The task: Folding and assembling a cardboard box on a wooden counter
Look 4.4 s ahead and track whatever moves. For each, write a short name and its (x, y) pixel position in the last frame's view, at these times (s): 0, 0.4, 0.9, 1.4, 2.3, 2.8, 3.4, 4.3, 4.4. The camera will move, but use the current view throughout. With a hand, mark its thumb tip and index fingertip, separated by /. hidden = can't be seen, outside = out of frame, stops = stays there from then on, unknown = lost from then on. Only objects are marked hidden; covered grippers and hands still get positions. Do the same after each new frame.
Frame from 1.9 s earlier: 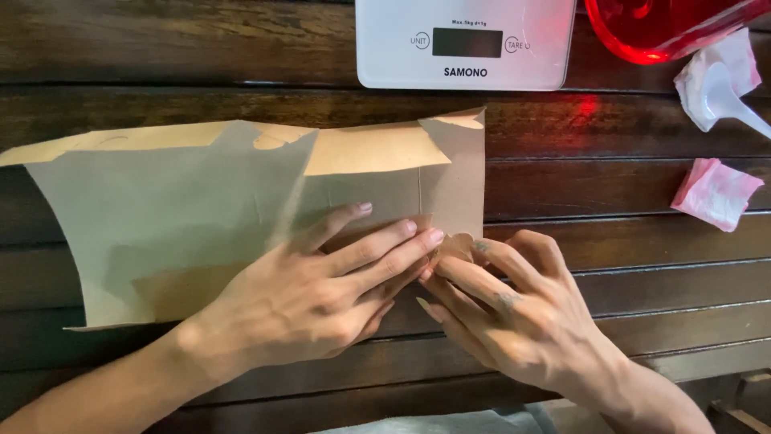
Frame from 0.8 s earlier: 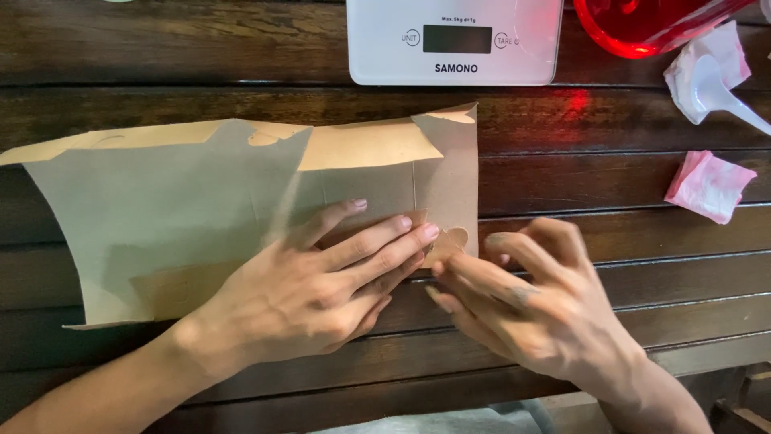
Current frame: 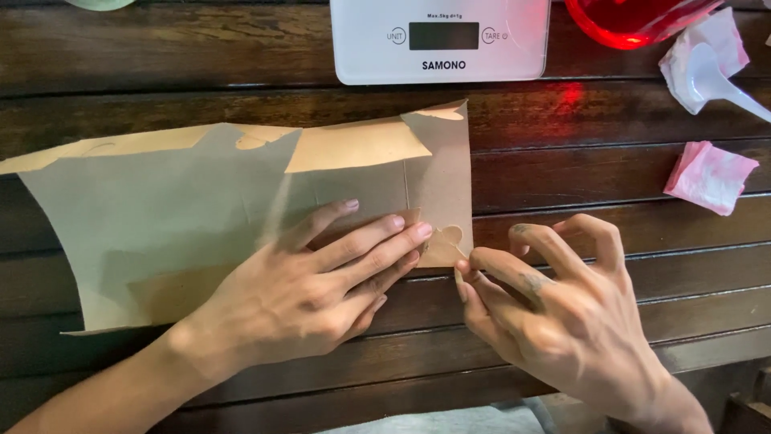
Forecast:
unfolded brown cardboard box blank: (263, 217) (263, 217) (262, 216) (265, 217) (270, 256) (206, 289) (234, 304) (246, 265) (247, 265)
left hand: (390, 294)/(421, 246) (390, 291)/(421, 248) (393, 296)/(422, 248) (389, 290)/(414, 227) (358, 364)/(349, 387) (259, 423)/(263, 419) outside/(292, 410) outside/(283, 382) outside/(280, 395)
right hand: (459, 273)/(472, 281) (461, 273)/(479, 282) (425, 290)/(424, 271) (449, 290)/(470, 288) (459, 281)/(472, 217) (414, 319)/(398, 290) (415, 363)/(394, 343) (418, 351)/(402, 335) (418, 347)/(402, 336)

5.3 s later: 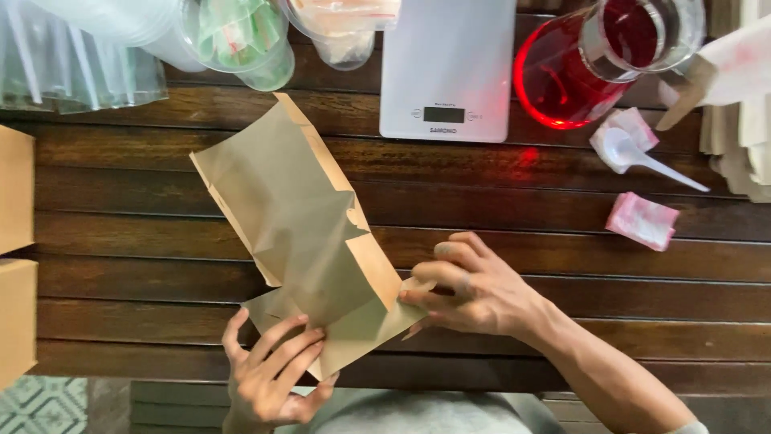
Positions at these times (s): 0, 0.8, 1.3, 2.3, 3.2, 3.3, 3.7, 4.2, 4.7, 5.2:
unfolded brown cardboard box blank: (311, 239) (307, 252) (307, 253) (324, 264) (331, 289) (331, 289) (336, 289) (335, 285) (339, 286) (340, 278)
left hand: (331, 373)/(322, 348) (331, 380)/(321, 351) (315, 359)/(313, 347) (353, 344)/(325, 387) (430, 361)/(420, 311) (435, 386)/(424, 331) (412, 317)/(409, 236) (410, 309)/(413, 224) (390, 309)/(411, 257) (386, 334)/(423, 265)
right hand: (413, 313)/(402, 292) (398, 328)/(378, 319) (410, 314)/(406, 305) (428, 245)/(420, 235) (414, 280)/(412, 240) (411, 281)/(413, 239) (416, 277)/(409, 231) (413, 311)/(409, 248) (415, 308)/(408, 251) (427, 291)/(423, 235)

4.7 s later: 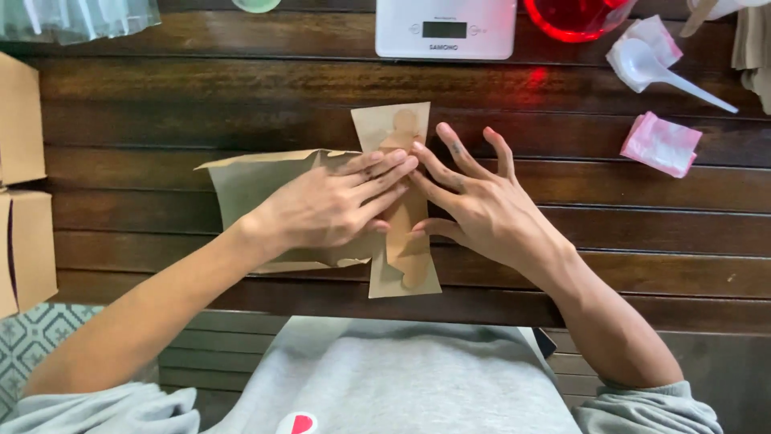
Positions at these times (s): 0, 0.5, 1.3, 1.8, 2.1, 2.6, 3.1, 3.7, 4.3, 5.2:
unfolded brown cardboard box blank: (337, 205) (339, 197) (331, 186) (334, 188) stops
left hand: (390, 231)/(411, 175) (385, 252)/(424, 185) (383, 234)/(417, 188) (383, 227)/(414, 185) (390, 239)/(413, 185) (385, 235)/(398, 200) (385, 229)/(400, 200) stops
right hand: (415, 229)/(407, 168) (427, 213)/(424, 153) (415, 179)/(423, 151) (408, 215)/(428, 175) (402, 252)/(434, 219) (414, 193)/(428, 142) (409, 229)/(433, 188) (410, 252)/(437, 222) (415, 201)/(437, 161) (417, 243)/(437, 217)

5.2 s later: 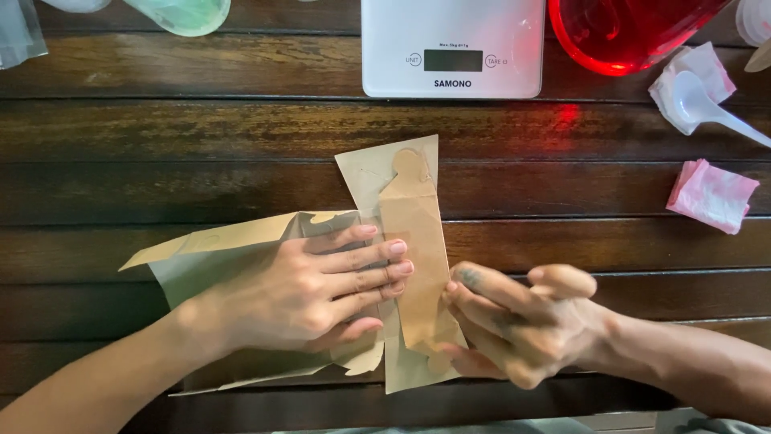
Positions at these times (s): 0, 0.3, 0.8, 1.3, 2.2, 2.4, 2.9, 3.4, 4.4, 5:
unfolded brown cardboard box blank: (316, 281) (316, 282) (314, 279) (314, 278) (316, 284) (313, 287) (310, 287) (308, 282) (308, 280) (305, 269)
right hand: (438, 350)/(459, 307) (447, 268)/(450, 248) (422, 308)/(444, 258) (424, 362)/(451, 289) (405, 303)/(421, 192) (392, 358)/(426, 225) (406, 429)/(440, 279) (379, 345)/(422, 211) (462, 223)/(453, 202) (451, 203)/(423, 197)

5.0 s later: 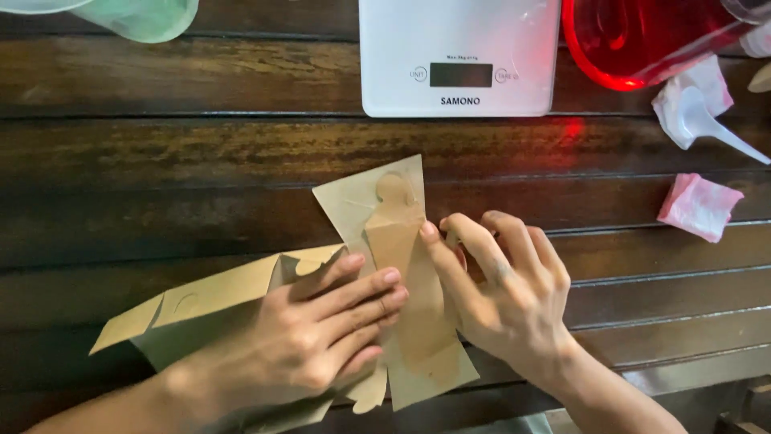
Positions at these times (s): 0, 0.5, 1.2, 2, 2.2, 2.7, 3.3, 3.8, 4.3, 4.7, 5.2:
right hand: (454, 240)/(424, 231) (450, 235)/(427, 223) (452, 246)/(430, 242) (449, 266)/(425, 266) (439, 272)/(436, 272) (448, 271)/(441, 284) (468, 288)/(435, 288) (518, 341)/(436, 312) (495, 341)/(436, 318) (457, 422)/(454, 334) (406, 412)/(428, 263)

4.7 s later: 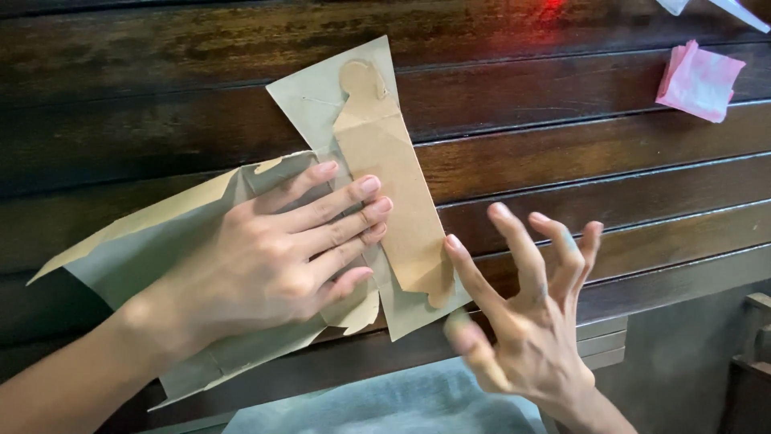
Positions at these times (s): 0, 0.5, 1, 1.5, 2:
left hand: (374, 265)/(386, 214) (372, 272)/(380, 234) (367, 269)/(384, 222) (370, 263)/(383, 214) (369, 267)/(376, 234)
right hand: (458, 330)/(446, 245) (399, 322)/(407, 163) (381, 320)/(399, 165) (440, 334)/(441, 241) (394, 287)/(415, 172)

